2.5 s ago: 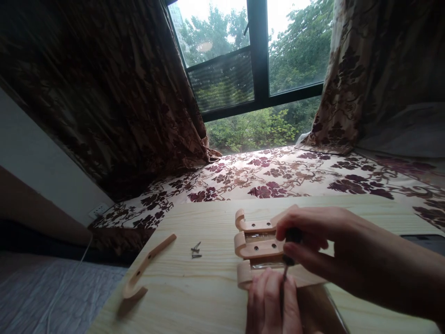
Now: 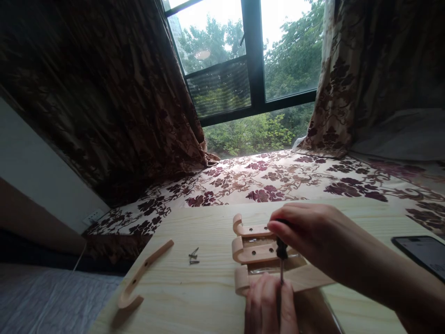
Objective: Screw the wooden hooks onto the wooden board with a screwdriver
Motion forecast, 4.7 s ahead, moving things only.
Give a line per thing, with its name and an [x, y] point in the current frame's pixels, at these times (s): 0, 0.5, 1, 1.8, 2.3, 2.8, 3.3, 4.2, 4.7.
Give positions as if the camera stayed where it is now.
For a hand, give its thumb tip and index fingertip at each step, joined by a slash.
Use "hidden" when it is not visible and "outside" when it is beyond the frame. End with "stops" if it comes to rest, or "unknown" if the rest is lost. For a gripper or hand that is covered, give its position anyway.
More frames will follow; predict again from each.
black-handled screwdriver: [282, 250] [280, 256] [279, 258] [283, 258] [283, 260] [284, 257] [285, 252] [282, 256] [281, 260]
right hand: [270, 223]/[282, 242] [266, 239]/[276, 255] [269, 237]/[278, 250] [275, 241]/[284, 255] [277, 248]/[279, 254] [277, 240]/[285, 250] [278, 235]/[288, 245] [275, 242]/[283, 255] [272, 252]/[284, 267]

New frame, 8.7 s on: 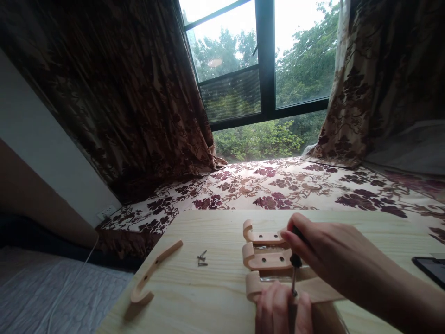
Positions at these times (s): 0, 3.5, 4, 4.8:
black-handled screwdriver: [296, 259] [295, 272] stops
right hand: [283, 236]/[297, 247] [298, 266]/[297, 271] [305, 266]/[304, 276] [305, 264]/[310, 273]

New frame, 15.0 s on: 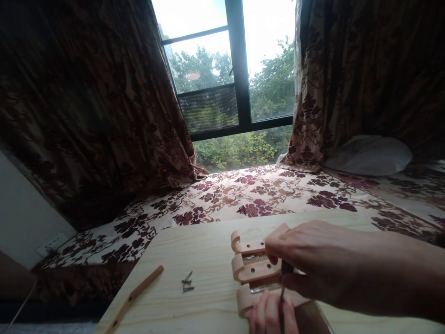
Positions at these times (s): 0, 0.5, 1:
black-handled screwdriver: [286, 273] [284, 283] [284, 281]
right hand: [293, 275]/[287, 276] [291, 270]/[295, 279] [287, 268]/[298, 280]

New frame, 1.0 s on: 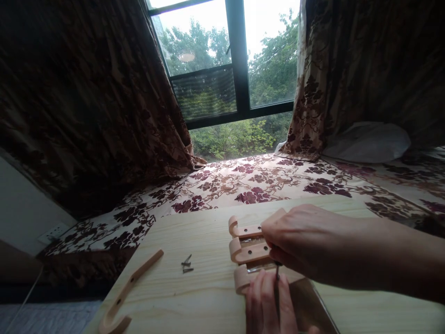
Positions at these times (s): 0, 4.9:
right hand: [282, 249]/[293, 260] [270, 248]/[277, 254]

